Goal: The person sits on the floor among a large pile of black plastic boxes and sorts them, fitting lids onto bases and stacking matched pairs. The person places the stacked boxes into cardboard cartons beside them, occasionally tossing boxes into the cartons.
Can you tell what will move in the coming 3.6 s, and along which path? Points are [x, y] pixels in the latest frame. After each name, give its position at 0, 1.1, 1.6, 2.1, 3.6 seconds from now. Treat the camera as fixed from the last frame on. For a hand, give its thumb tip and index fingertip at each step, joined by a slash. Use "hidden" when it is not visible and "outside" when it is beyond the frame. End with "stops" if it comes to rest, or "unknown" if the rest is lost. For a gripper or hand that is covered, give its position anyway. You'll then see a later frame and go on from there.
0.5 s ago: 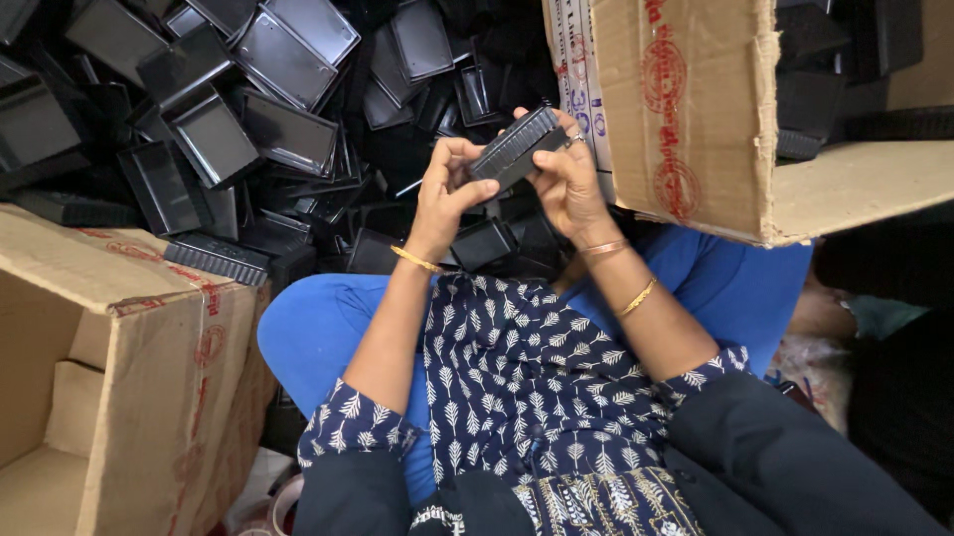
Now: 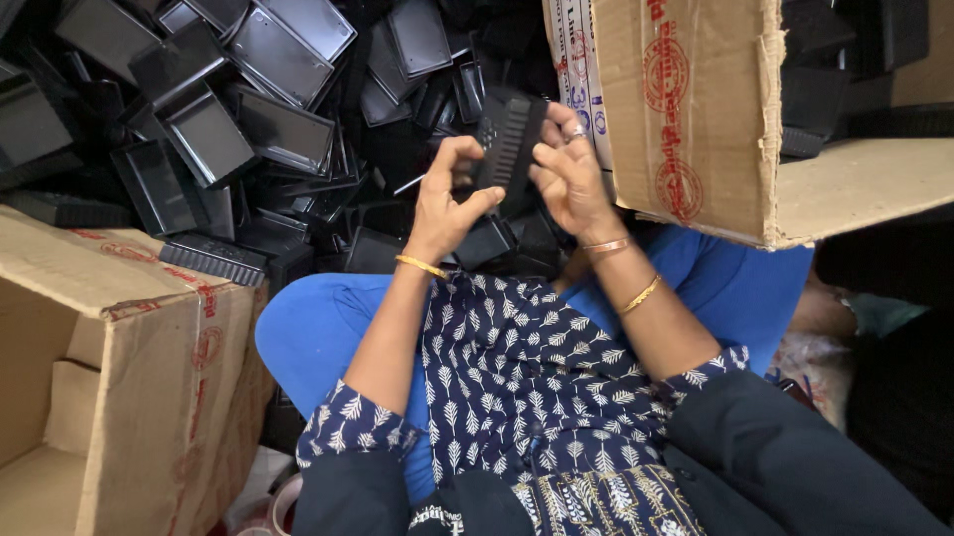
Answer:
black ribbed plastic box: [508, 143] [512, 147] [514, 150] [514, 152] [447, 59]
left hand: [499, 196]/[477, 154] [502, 199]/[489, 145] [494, 202]/[488, 146] [511, 210]/[497, 141] [443, 138]/[377, 93]
right hand: [537, 149]/[540, 106] [537, 152]/[547, 103] [536, 147]/[546, 102] [533, 149]/[542, 104] [502, 192]/[510, 156]

